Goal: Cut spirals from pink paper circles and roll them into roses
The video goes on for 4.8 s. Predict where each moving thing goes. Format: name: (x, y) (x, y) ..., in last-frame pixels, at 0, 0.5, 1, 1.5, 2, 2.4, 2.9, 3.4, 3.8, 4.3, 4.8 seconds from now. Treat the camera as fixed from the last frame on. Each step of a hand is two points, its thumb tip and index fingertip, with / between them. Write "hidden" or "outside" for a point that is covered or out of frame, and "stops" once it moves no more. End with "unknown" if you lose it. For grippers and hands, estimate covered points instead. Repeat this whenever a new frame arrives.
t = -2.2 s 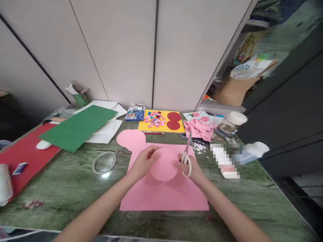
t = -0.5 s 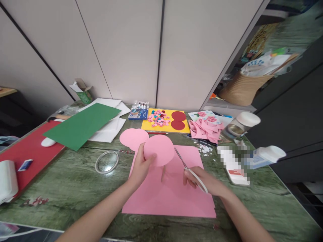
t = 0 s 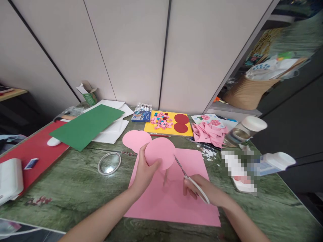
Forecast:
left hand: (159, 159)/(150, 144) (162, 162)/(153, 147) (160, 161)/(151, 146) (161, 163)/(153, 147) (161, 163)/(152, 147) (160, 161)/(150, 145) (159, 161)/(151, 146) (160, 161)/(152, 147) (160, 161)/(152, 146) (161, 162)/(154, 148) (160, 161)/(155, 152)

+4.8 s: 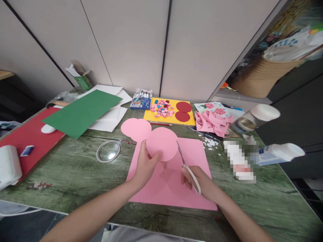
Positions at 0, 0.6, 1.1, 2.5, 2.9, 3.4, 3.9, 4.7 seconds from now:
left hand: (160, 151)/(154, 141) (160, 152)/(155, 142) (159, 151)/(155, 143) (158, 151)/(156, 145) (158, 152)/(156, 145) (157, 150)/(156, 144) (157, 151)/(156, 146) (157, 151)/(157, 148)

